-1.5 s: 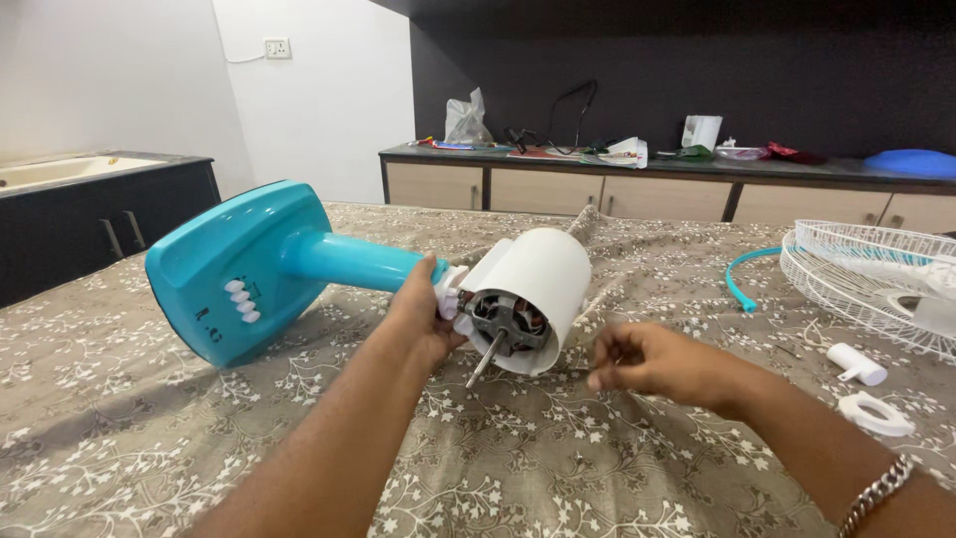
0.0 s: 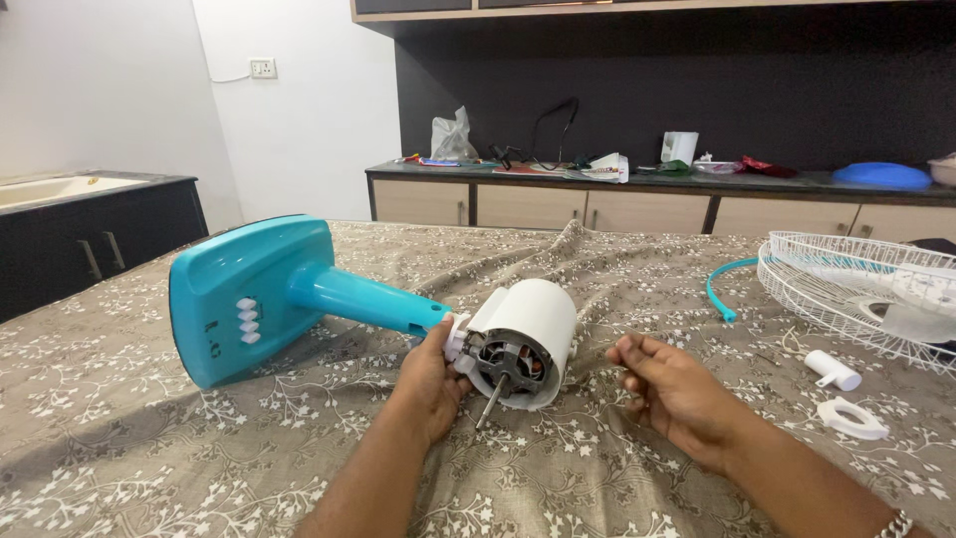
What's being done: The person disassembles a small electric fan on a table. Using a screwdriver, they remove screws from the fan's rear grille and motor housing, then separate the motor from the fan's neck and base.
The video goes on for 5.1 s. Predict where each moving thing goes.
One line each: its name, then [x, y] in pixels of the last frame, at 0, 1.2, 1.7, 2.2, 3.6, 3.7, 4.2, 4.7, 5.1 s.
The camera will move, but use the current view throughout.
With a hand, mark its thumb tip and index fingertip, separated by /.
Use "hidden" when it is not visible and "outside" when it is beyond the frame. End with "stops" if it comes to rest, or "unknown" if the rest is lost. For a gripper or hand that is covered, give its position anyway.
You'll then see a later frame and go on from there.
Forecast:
teal fan body with motor: [332, 291] [338, 291] [336, 289] [339, 302] [327, 296] [319, 293] [326, 295] [340, 269] [325, 267]
white motor cover: [527, 329] [528, 329] [528, 330] [535, 341] [539, 332] [528, 330] [526, 329] [550, 340] [525, 333]
small white oscillation knob: hidden [572, 349] hidden hidden hidden hidden hidden [608, 369] [603, 349]
left hand: [445, 318]/[467, 329] [446, 319]/[472, 324] [432, 298]/[474, 325] [467, 319]/[416, 339] [526, 309]/[477, 286] [454, 280]/[395, 280] [394, 289]/[423, 313] [388, 258]/[423, 276] [371, 244]/[417, 268]
right hand: [625, 347]/[614, 364] [778, 393]/[773, 385] [695, 348]/[699, 343] [584, 372]/[577, 348] [580, 355]/[581, 314] [580, 358]/[580, 312] [609, 317]/[583, 302] [631, 276]/[574, 290] [611, 285]/[540, 241]

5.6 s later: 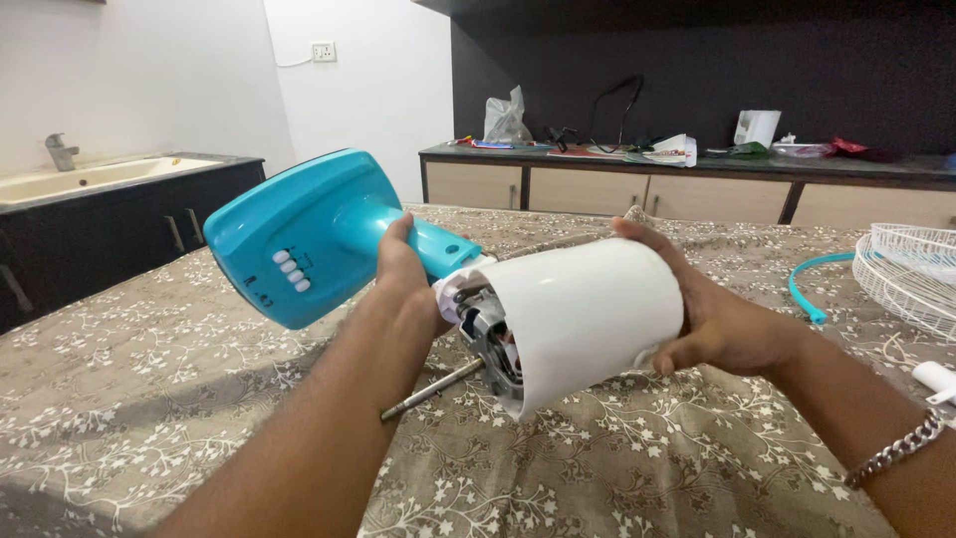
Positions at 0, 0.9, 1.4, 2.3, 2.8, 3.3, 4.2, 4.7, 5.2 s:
teal fan body with motor: [373, 229] [388, 237] [411, 230] [406, 241] [402, 239] [419, 192] [389, 263] [400, 281] [406, 279]
white motor cover: [580, 317] [609, 317] [640, 331] [698, 298] [692, 279] [674, 341] outside hidden hidden
small white oscillation knob: [645, 359] [668, 356] hidden hidden hidden hidden hidden hidden hidden
left hand: [405, 216]/[450, 244] [418, 222]/[463, 241] [438, 221]/[474, 237] [436, 219]/[488, 255] [434, 216]/[484, 246] [468, 201]/[497, 225] [439, 238]/[452, 261] [457, 263]/[476, 279] [496, 278]/[498, 283]
right hand: [644, 366]/[622, 222] [656, 385]/[662, 236] [680, 390]/[687, 264] [742, 335]/[691, 248] [758, 299]/[702, 226] [716, 339]/[699, 273] outside unknown

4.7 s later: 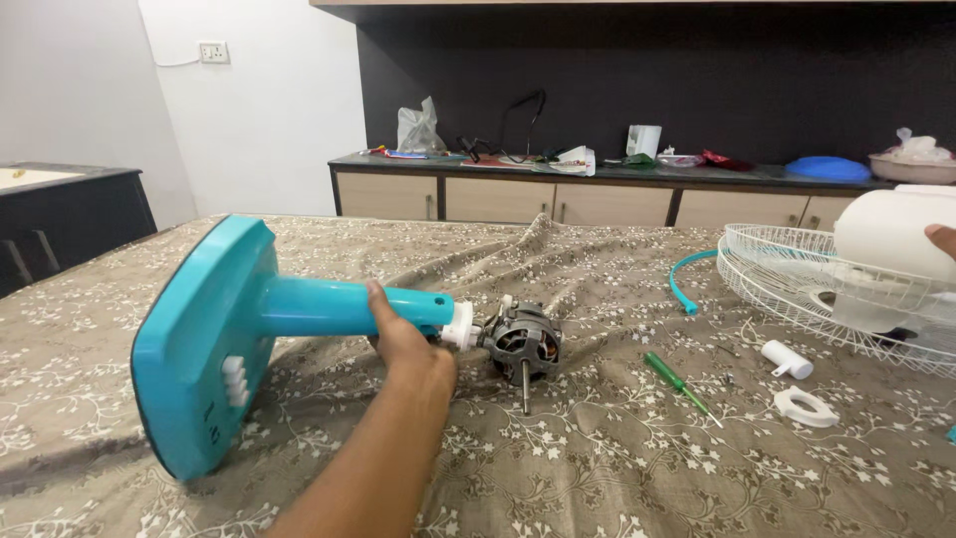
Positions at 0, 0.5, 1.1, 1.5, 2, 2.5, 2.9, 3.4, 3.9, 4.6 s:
teal fan body with motor: [306, 306] [313, 304] [314, 306] [317, 304] [317, 304] [317, 304] [316, 304] [305, 283] [301, 275] [318, 288]
green screwdriver: [678, 384] [678, 384] [651, 351] [662, 338] [639, 384] [649, 387] [629, 319] [576, 325] [579, 356] [573, 375]
small white oscillation knob: hidden hidden hidden hidden hidden hidden [566, 330] [558, 345] [550, 362] hidden
left hand: [367, 284]/[391, 298] [410, 297]/[415, 301] [438, 310]/[421, 310] [455, 324]/[460, 336] [515, 382]/[489, 361] [473, 340]/[452, 346] [413, 288]/[422, 329] [401, 276]/[418, 288] [379, 284]/[388, 307] [554, 321]/[524, 313]

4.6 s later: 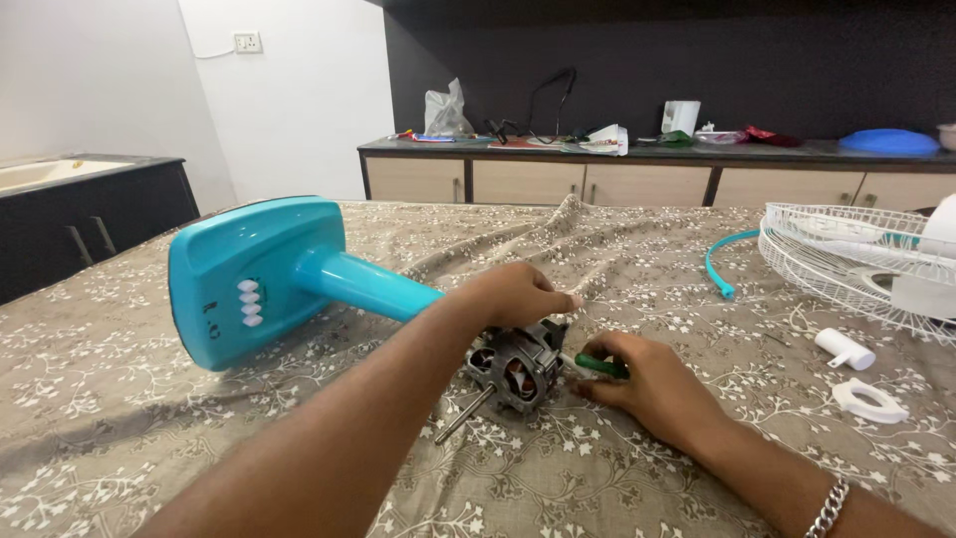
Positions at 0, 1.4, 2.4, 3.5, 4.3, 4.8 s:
right hand: [572, 389]/[584, 357] [576, 383]/[591, 343] [592, 367]/[605, 349] [587, 380]/[594, 329] [579, 382]/[598, 332] [593, 377]/[608, 340]

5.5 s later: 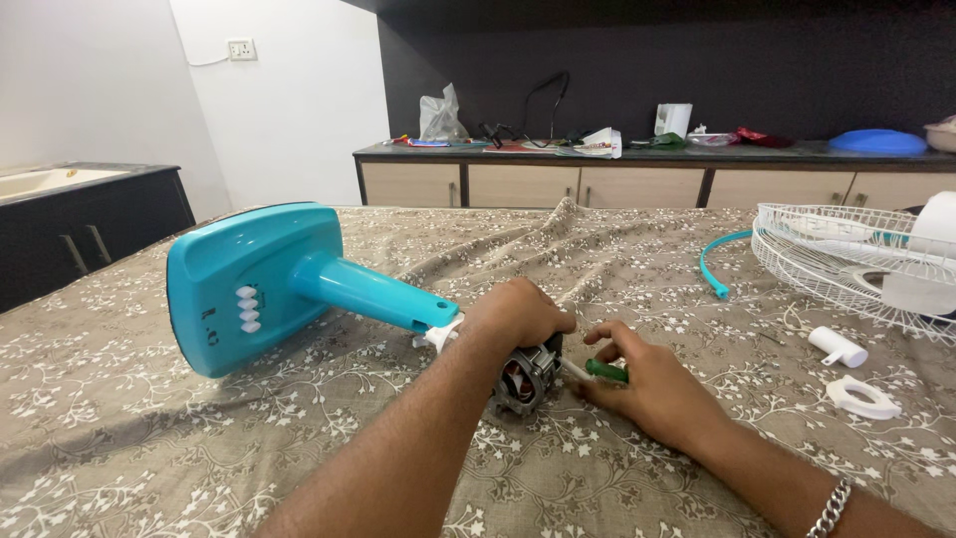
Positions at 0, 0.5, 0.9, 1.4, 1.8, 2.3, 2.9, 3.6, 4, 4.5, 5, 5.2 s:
green screwdriver: [609, 372] [613, 371] [613, 371] [710, 308] [821, 304] [806, 327] [779, 333] [676, 332] [621, 338] [616, 358] [596, 373] [597, 373]
small white oscillation knob: [575, 369] [574, 368] [589, 368] [720, 333] [801, 312] hidden hidden [812, 354] stops
left hand: [573, 327]/[542, 323] [574, 327]/[541, 329] [573, 328]/[542, 325] [576, 328]/[543, 320] [576, 329]/[546, 323] [575, 329]/[538, 322] [575, 327]/[546, 321] [567, 316]/[550, 312] [559, 353]/[563, 322] [532, 352]/[554, 276] [534, 348]/[549, 311] [536, 349]/[548, 312]
right hand: [577, 388]/[590, 341] [589, 383]/[597, 345] [591, 393]/[590, 343] [690, 320]/[685, 306] [793, 322]/[815, 307] [783, 342]/[808, 339] [756, 351]/[776, 341] [653, 320]/[650, 344] [622, 342]/[615, 328] [618, 342]/[603, 358] [601, 356]/[579, 377] [601, 357]/[582, 378]

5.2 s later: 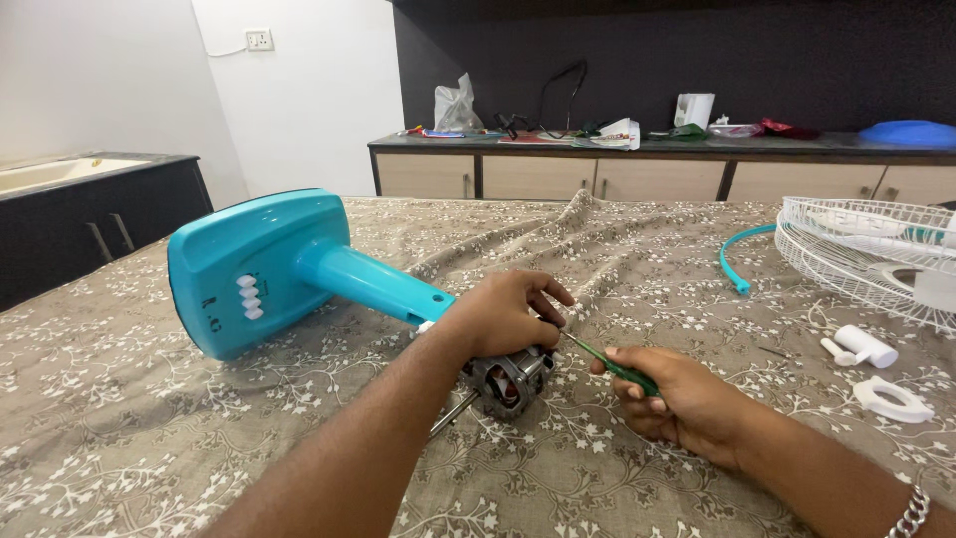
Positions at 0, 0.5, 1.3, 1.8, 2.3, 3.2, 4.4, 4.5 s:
right hand: [618, 351]/[598, 372] [604, 365]/[600, 374] [603, 364]/[591, 372] [602, 367]/[594, 364] [601, 361]/[599, 359] stops

